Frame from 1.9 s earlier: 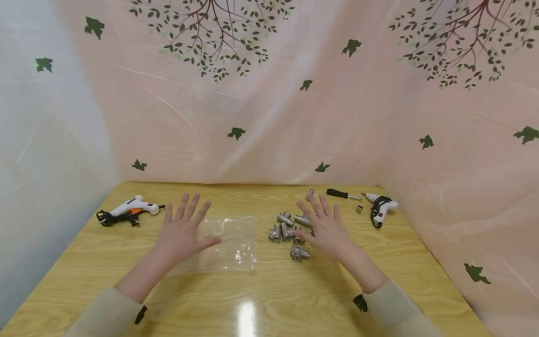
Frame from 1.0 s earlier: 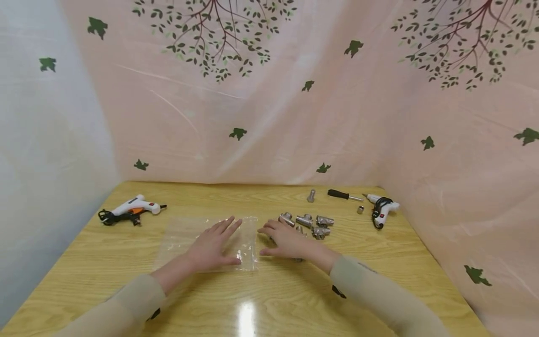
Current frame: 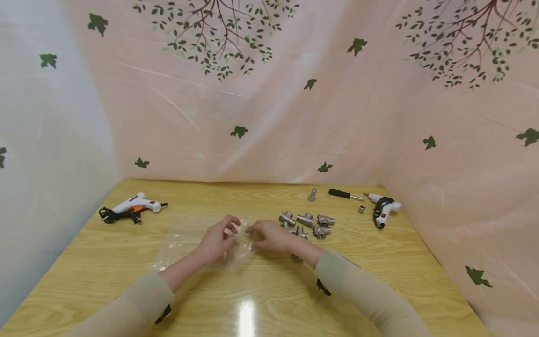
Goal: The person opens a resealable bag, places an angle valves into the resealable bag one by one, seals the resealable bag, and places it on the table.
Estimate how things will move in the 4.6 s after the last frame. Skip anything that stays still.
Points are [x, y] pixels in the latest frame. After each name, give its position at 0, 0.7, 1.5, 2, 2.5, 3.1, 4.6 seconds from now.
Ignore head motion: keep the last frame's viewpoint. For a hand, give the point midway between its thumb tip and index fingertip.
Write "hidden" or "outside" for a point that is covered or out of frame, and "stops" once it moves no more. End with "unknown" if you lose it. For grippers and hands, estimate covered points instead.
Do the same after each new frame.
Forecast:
clear resealable plastic bag: [206, 243] [214, 244] [222, 248] [222, 248] stops
chrome angle valve: [297, 258] [297, 258] [297, 258] [297, 258] [302, 253] [280, 242] [250, 248]
right hand: [249, 238] [254, 228] [268, 236] [302, 250] [300, 254] [280, 244] [285, 234]

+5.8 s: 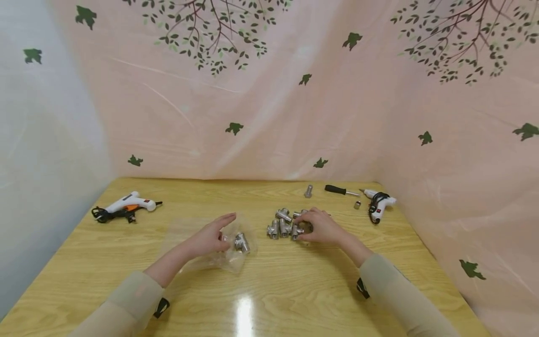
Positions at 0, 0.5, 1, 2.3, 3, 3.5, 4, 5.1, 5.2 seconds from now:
chrome angle valve: [297, 230] [281, 228] [248, 239] [233, 255] stops
chrome angle valve: [284, 227] [284, 227] [284, 227] [284, 227] [284, 227] [284, 228] [284, 228] [245, 237] [239, 239]
right hand: [296, 231] [279, 229] [247, 237] [262, 232] [282, 228] [283, 231] [283, 231] [243, 237] [238, 239]

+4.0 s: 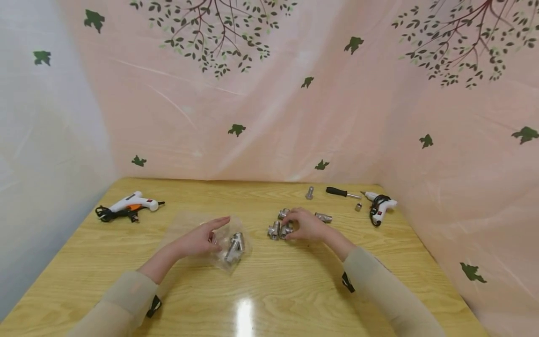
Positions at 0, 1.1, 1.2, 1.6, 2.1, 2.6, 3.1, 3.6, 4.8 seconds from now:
chrome angle valve: [286, 229] [246, 237] [241, 239] [232, 240] [233, 241] [238, 241] [238, 240] [237, 243] hidden
chrome angle valve: [274, 230] [274, 230] [274, 230] [274, 230] [274, 230] [274, 230] [274, 230] [274, 232] [238, 239]
right hand: [284, 232] [244, 237] [239, 239] [230, 239] [236, 234] [261, 223] [274, 229] [274, 234] [241, 239]

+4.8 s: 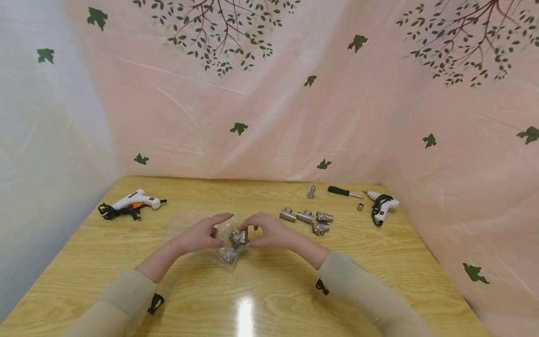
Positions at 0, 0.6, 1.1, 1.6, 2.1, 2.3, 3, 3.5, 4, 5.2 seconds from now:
chrome angle valve: [320, 228] [320, 228] [320, 228] [320, 228] [320, 228] [320, 228] [320, 228] [319, 222] [296, 219] [236, 236]
right hand: [243, 237] [237, 237] [265, 223] [300, 219] [322, 227] [322, 227] [316, 231] [314, 226] [290, 223] [232, 242]

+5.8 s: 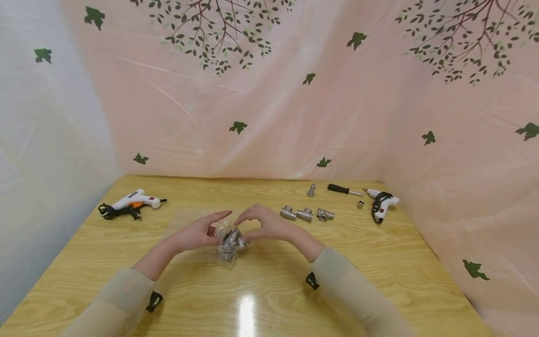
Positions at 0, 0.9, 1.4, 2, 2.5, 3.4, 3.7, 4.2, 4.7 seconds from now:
chrome angle valve: [325, 214] [325, 214] [325, 214] [325, 214] [315, 210] [247, 221] [235, 224] [233, 229] [233, 229]
right hand: [240, 232] [307, 205] [324, 210] [330, 215] [321, 208] [254, 219] [240, 221] [248, 221] [286, 212]

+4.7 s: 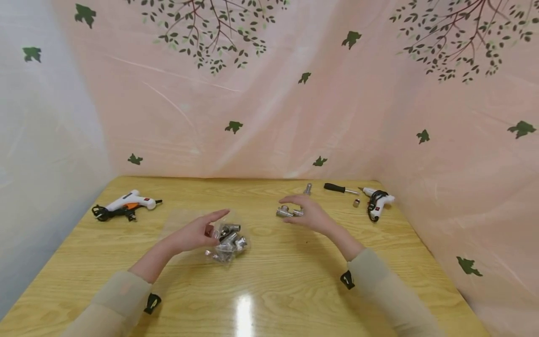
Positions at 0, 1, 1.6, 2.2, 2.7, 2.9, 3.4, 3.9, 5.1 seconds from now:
chrome angle valve: [298, 213] [301, 214] [304, 208] [278, 212] [238, 226] [228, 228] [228, 230] [227, 230] [220, 229]
right hand: [282, 211] [304, 214] [305, 208] [280, 211] [242, 223] [233, 228] [239, 224] [272, 211] [285, 213]

